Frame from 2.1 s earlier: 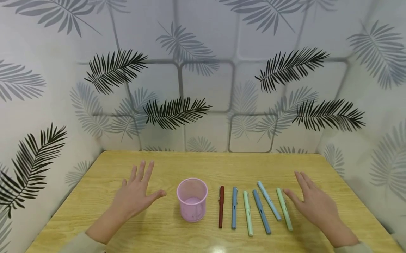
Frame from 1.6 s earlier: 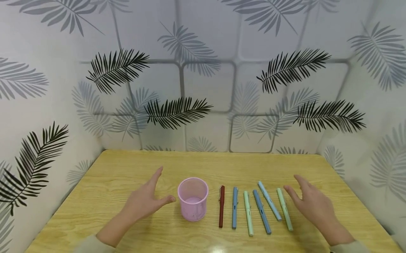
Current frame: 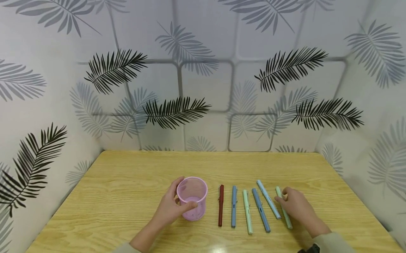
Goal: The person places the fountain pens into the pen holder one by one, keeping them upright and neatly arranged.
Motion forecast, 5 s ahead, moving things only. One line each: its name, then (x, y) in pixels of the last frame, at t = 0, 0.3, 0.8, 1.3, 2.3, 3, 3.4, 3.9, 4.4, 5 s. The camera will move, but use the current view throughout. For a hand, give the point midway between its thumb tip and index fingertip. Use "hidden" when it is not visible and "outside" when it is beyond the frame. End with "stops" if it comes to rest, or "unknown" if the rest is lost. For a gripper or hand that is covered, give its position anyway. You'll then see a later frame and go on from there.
light green fountain pen: (284, 207) (284, 207) (286, 207) (289, 205) (276, 193) (264, 183) (259, 176) (250, 171) (237, 168) (220, 169)
right hand: (274, 191) (273, 192) (276, 193) (278, 189) (268, 178) (260, 173) (257, 167) (248, 162) (237, 160) (221, 161)

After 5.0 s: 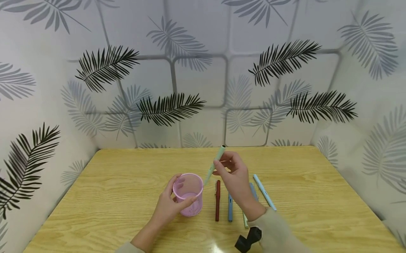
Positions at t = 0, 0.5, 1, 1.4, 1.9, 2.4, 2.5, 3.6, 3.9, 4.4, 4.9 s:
light green fountain pen: (214, 165) (204, 173) (202, 181) (194, 191) stops
right hand: (216, 157) (207, 163) (205, 171) (206, 175) (216, 175) (227, 174) (228, 174) (251, 174) (255, 175) (257, 178) (256, 180)

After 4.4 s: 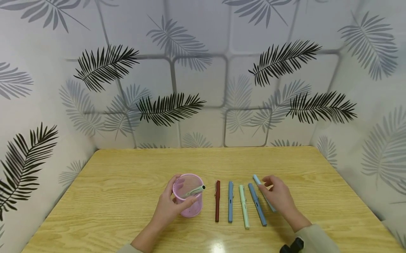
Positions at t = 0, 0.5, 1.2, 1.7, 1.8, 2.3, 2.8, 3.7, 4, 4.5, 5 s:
light blue fountain pen: (265, 193) (265, 193) (264, 193) (265, 192) (265, 192) (265, 186) (260, 181) (244, 172) (237, 171) (226, 169) (217, 165)
right hand: (257, 179) (256, 180) (256, 180) (257, 180) (257, 179) (256, 173) (253, 168) (239, 161) (234, 160) (226, 159) (218, 156)

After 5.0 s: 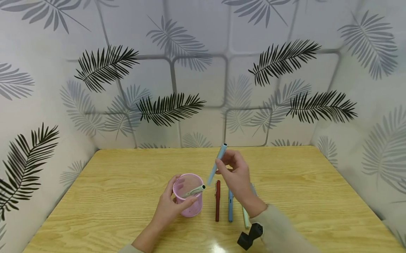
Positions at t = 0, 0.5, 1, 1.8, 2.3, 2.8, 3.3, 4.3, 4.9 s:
light blue fountain pen: (217, 164) (209, 166) (205, 176) (195, 188) stops
right hand: (218, 155) (211, 158) (208, 168) (211, 173) (221, 174) (231, 173) (244, 172) (249, 186) (249, 189)

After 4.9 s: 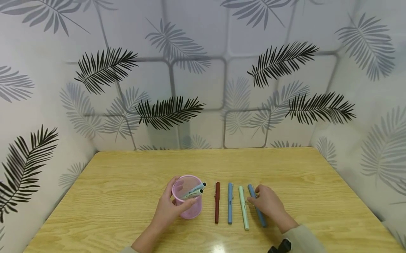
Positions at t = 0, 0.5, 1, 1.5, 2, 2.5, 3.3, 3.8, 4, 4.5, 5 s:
dark blue fountain pen: (257, 205) (258, 204) (258, 205) (258, 199) (252, 189) (240, 179) (218, 168) (208, 166) (205, 171) (200, 181) (197, 183)
right hand: (249, 190) (250, 191) (250, 192) (250, 185) (245, 177) (236, 170) (218, 162) (210, 160) (207, 164) (205, 171) (206, 174)

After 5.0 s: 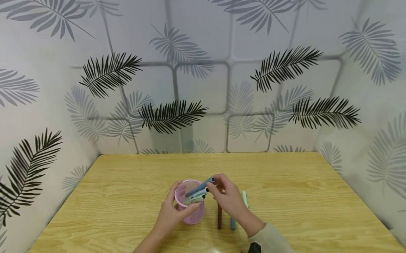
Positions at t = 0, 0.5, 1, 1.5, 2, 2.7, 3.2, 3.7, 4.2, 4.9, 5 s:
light green fountain pen: (247, 210) (247, 210) (247, 210) (247, 210) (247, 211) (251, 215) (247, 207) (240, 201) (229, 190) (211, 179) (206, 183)
right hand: (209, 179) (214, 177) (229, 176) (240, 183) (244, 195) (245, 198) (241, 188) (235, 181) (230, 176) (219, 170) (214, 172)

